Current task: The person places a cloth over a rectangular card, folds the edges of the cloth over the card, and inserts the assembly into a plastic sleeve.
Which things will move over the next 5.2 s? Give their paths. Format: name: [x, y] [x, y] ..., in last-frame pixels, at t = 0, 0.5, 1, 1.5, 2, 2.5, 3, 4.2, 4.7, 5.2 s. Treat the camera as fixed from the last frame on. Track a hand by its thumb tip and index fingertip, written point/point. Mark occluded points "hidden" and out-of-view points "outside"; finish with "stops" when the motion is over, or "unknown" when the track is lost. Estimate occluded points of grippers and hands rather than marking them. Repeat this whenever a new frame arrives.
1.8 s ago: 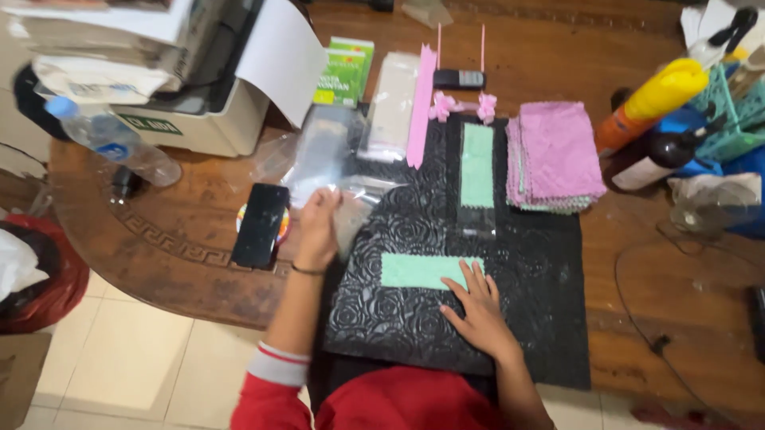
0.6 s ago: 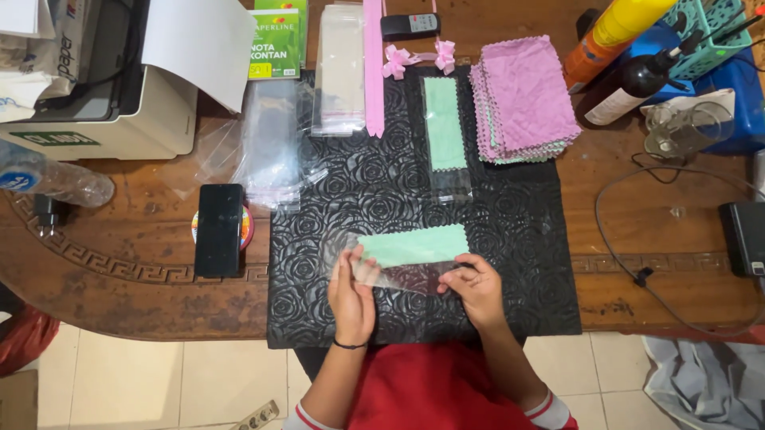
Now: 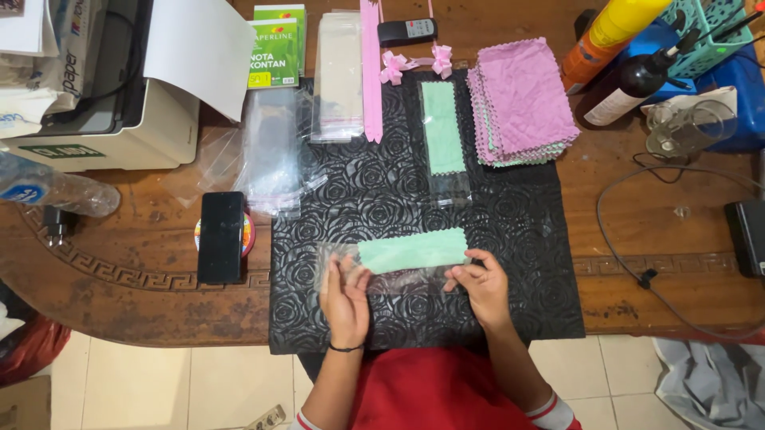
clear plastic sleeve: [388, 272] [383, 268] [390, 265] [408, 303] [411, 299] [406, 301] [407, 302] [394, 285] [391, 288] [390, 290]
left hand: [332, 266]/[340, 260] [326, 264]/[331, 258] [373, 291]/[341, 258] [429, 286]/[426, 273] [428, 292]/[423, 277] [416, 286]/[414, 278] [418, 287]/[411, 277] [398, 286]/[395, 284] [406, 293]/[402, 294] [419, 307]/[395, 261]
right hand: [456, 270]/[466, 253] [453, 270]/[467, 249] [435, 280]/[445, 263] [455, 279]/[460, 262] [465, 269]/[469, 254] [465, 269]/[472, 249] [463, 283]/[466, 260] [461, 269]/[462, 248] [466, 269]/[462, 253] [448, 287]/[451, 268]

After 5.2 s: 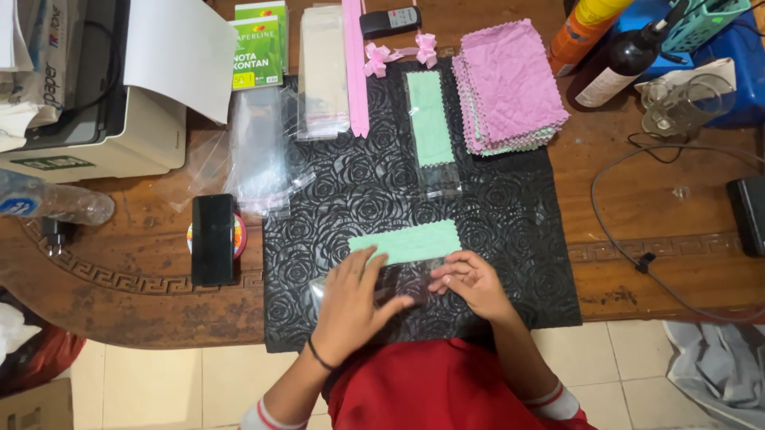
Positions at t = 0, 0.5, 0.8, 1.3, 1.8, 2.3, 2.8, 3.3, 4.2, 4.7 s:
mint green cloth: [404, 244] [404, 244] [404, 244] [404, 244] [404, 244] [404, 244] [404, 244] [409, 245] [459, 296] [454, 293]
clear plastic sleeve: [385, 285] [390, 296] [390, 291] [380, 297] [369, 304] [368, 300] [342, 303] [320, 309] [340, 292] [350, 289]
left hand: [412, 301]/[387, 257] [430, 286]/[424, 278] [430, 284]/[423, 275] [424, 290]/[417, 269] [423, 321]/[413, 261] [416, 312]/[406, 264] [387, 308]/[374, 269] [367, 307]/[348, 271] [394, 303]/[390, 261] [403, 307]/[402, 265]
right hand: [444, 280]/[446, 261] [454, 278]/[457, 264] [451, 281]/[465, 261] [436, 290]/[437, 289] [417, 287]/[419, 287] [417, 286]/[419, 284] [409, 260]/[405, 244] [390, 256]/[392, 242] [435, 285]/[438, 288] [426, 285]/[432, 286]

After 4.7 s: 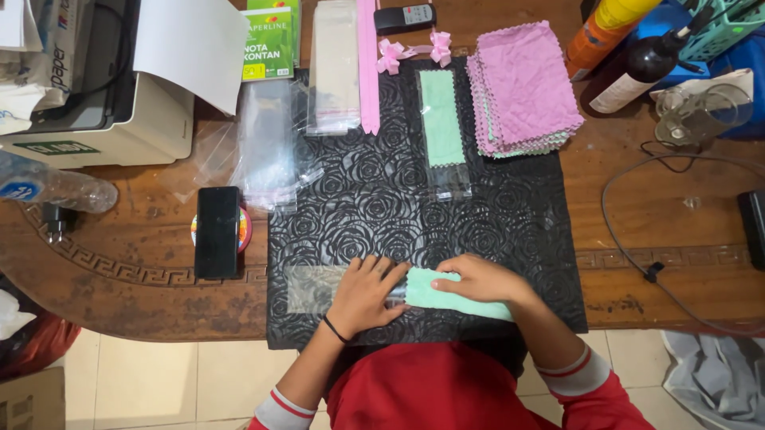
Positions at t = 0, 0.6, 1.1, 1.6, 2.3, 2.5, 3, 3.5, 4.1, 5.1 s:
mint green cloth: [460, 295] [439, 285] [437, 269] [440, 262] [441, 276] [420, 269] [439, 313] [390, 198] [388, 136] [403, 121]
clear plastic sleeve: [355, 288] [349, 289] [349, 289] [394, 279] [441, 272] [414, 258] [431, 313] [392, 211] [394, 152] [405, 140]
left hand: [408, 308]/[408, 265] [410, 294]/[408, 264] [404, 285]/[399, 276] [437, 274]/[422, 254] [434, 262]/[404, 266] [383, 230]/[346, 237] [434, 325]/[425, 296] [387, 210]/[386, 200] [411, 168]/[394, 143] [415, 160]/[402, 123]
right hand: [433, 286]/[438, 288] [425, 286]/[422, 269] [476, 268]/[465, 251] [462, 267]/[457, 251] [434, 300]/[435, 256] [434, 289]/[429, 272] [458, 320]/[446, 308] [462, 282]/[459, 272] [466, 289]/[463, 283] [464, 290]/[461, 283]

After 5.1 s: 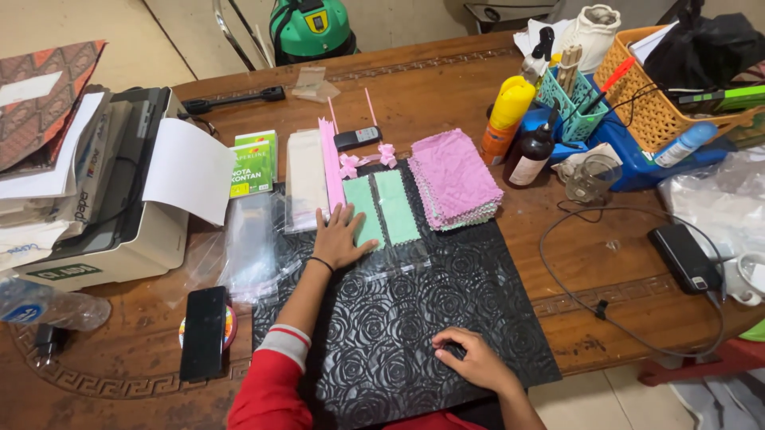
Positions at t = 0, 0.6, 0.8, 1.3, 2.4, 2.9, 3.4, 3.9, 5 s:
pink cloth with white underside: [455, 172] [455, 172] [455, 170] [440, 181] [389, 346] [388, 345] [387, 337] [386, 331] [386, 326]
left hand: [377, 242]/[363, 214] [396, 356]/[379, 331] [389, 374]/[372, 349] [396, 375]/[377, 348] [343, 347]/[327, 335] [390, 402]/[380, 377] [371, 376]/[369, 378] [357, 351]/[355, 348] [352, 332]/[339, 328]
right hand: [437, 352]/[433, 346] [456, 238]/[458, 228] [448, 222]/[451, 212] [466, 219]/[462, 215] [444, 327]/[439, 314] [421, 391]/[418, 369] [424, 364]/[419, 359] [430, 335]/[428, 329] [425, 314]/[431, 296]

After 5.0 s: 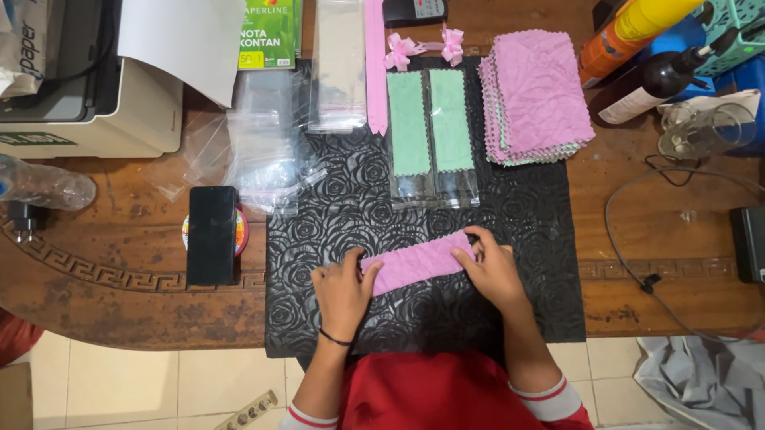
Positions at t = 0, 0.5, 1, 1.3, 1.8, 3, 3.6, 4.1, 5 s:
clear plastic sleeve: hidden hidden hidden hidden hidden [269, 147] [385, 273] [396, 281] [419, 326]
left hand: [379, 263]/[364, 255] [449, 307]/[436, 267] [443, 308]/[433, 265] [416, 275]/[401, 249] [372, 256]/[366, 249] [279, 163]/[276, 161] [402, 280]/[400, 276] [411, 286]/[406, 268] [426, 296]/[426, 294]
right hand: [458, 253]/[467, 235] [458, 250]/[457, 240] [445, 269]/[434, 265] [446, 270]/[434, 264] [456, 287]/[449, 277] [466, 282]/[462, 272] [438, 311]/[435, 309] [424, 329]/[430, 313] [444, 301]/[440, 292]

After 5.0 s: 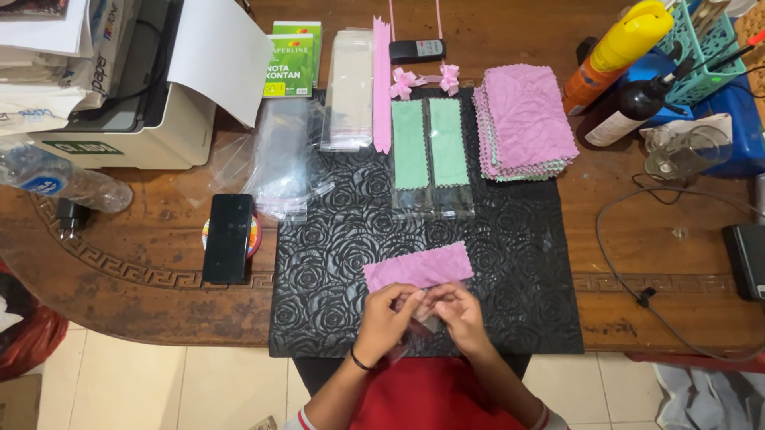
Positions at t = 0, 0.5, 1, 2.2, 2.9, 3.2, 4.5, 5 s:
pink cloth with white underside: [417, 269] [417, 269] [417, 269] [417, 269] [417, 269] [417, 269] [421, 274] [447, 272]
clear plastic sleeve: [414, 325] [416, 320] [415, 321] [406, 304] [389, 305] [366, 311] [320, 310] [331, 308]
left hand: [420, 295]/[420, 294] [428, 304]/[423, 304] [433, 308]/[427, 304] [396, 306]/[389, 295] [373, 304]/[362, 276] [418, 333]/[409, 270] [368, 308]/[365, 276] [377, 307]/[377, 273]
right hand: [438, 303]/[435, 295] [450, 296]/[453, 278] [440, 306]/[437, 304] [466, 289]/[467, 292] [432, 297]/[436, 297] [414, 303]/[415, 302] [410, 299]/[402, 266] [442, 282]/[432, 270]

